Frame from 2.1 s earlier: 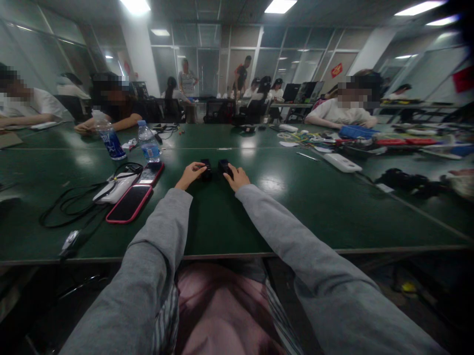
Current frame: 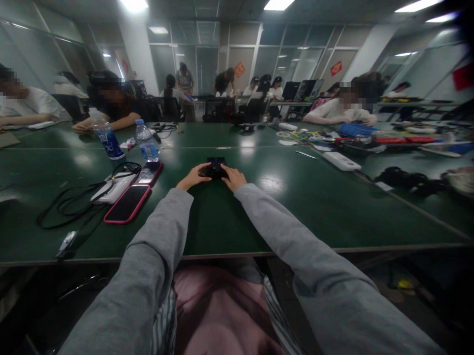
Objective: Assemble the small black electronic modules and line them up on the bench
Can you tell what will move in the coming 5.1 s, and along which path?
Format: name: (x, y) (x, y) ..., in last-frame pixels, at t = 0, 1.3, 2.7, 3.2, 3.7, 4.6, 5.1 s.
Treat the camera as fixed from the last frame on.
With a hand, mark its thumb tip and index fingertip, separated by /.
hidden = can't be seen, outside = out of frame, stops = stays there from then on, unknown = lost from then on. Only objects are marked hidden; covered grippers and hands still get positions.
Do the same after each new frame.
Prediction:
black module cover: (210, 166) (209, 166) (209, 168) (209, 165) (210, 162) (197, 165) (197, 160)
black module cover: (220, 166) (219, 166) (220, 167) (219, 165) (222, 161) (236, 165) (238, 162)
left hand: (211, 180)/(212, 163) (211, 176)/(210, 165) (213, 180)/(208, 162) (216, 175)/(213, 162) (217, 171)/(214, 159) (203, 172)/(200, 162) (208, 173)/(211, 169)
right hand: (223, 178)/(222, 165) (222, 179)/(221, 166) (221, 179)/(222, 167) (220, 177)/(220, 163) (223, 174)/(223, 160) (234, 171)/(237, 160) (225, 171)/(222, 168)

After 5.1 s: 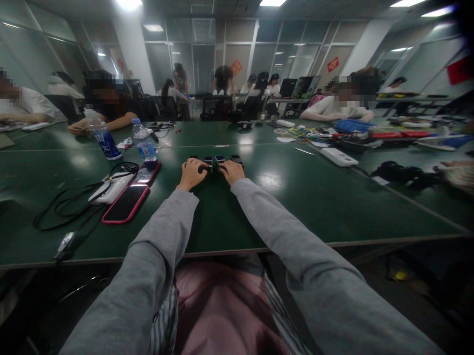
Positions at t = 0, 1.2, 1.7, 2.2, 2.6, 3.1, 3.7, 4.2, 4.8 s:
black module cover: (236, 159) (233, 161) (230, 161) (230, 161) (229, 158) (229, 158) (229, 158) (228, 162) (226, 162)
left hand: (206, 171)/(208, 167) (193, 163)/(198, 160) (197, 164)/(201, 162) (199, 164)/(202, 162) (211, 171)/(214, 164) (209, 171)/(212, 164) (209, 169)/(211, 163) (198, 163)/(201, 160) (197, 162)/(201, 160)
right hand: (222, 169)/(220, 165) (233, 166)/(233, 160) (230, 166)/(230, 159) (229, 166)/(231, 157) (219, 173)/(218, 164) (219, 176)/(216, 164) (225, 167)/(224, 156) (231, 166)/(228, 160) (227, 168)/(226, 161)

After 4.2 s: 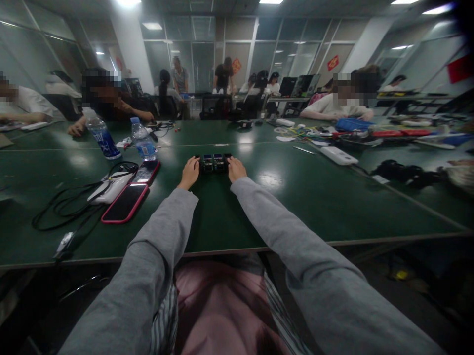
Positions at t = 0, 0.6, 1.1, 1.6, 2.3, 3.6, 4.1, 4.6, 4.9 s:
left hand: (197, 162)/(201, 159) (197, 161)/(201, 160) (198, 162)/(201, 160) (200, 163)/(203, 160) (206, 172)/(204, 160) (207, 164)/(205, 160) (195, 160)/(197, 159) (190, 163)/(193, 161) (191, 163)/(194, 162)

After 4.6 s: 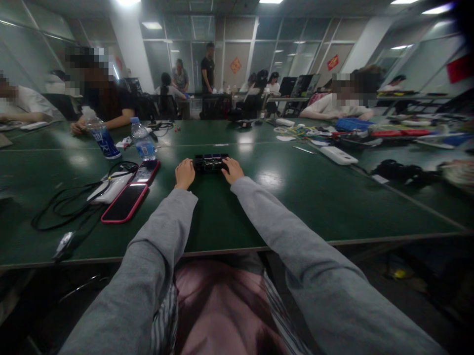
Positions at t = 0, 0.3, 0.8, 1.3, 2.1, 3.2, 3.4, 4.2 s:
left hand: (190, 163)/(193, 161) (191, 163)/(194, 162) (191, 165)/(194, 162) (192, 165)/(195, 162) (192, 172)/(195, 168) stops
right hand: (223, 170)/(223, 160) (223, 170)/(222, 160) (224, 170)/(220, 161) (224, 170)/(221, 161) (227, 171)/(224, 162) (232, 164)/(231, 157) (228, 167)/(226, 162) (238, 163)/(234, 159)

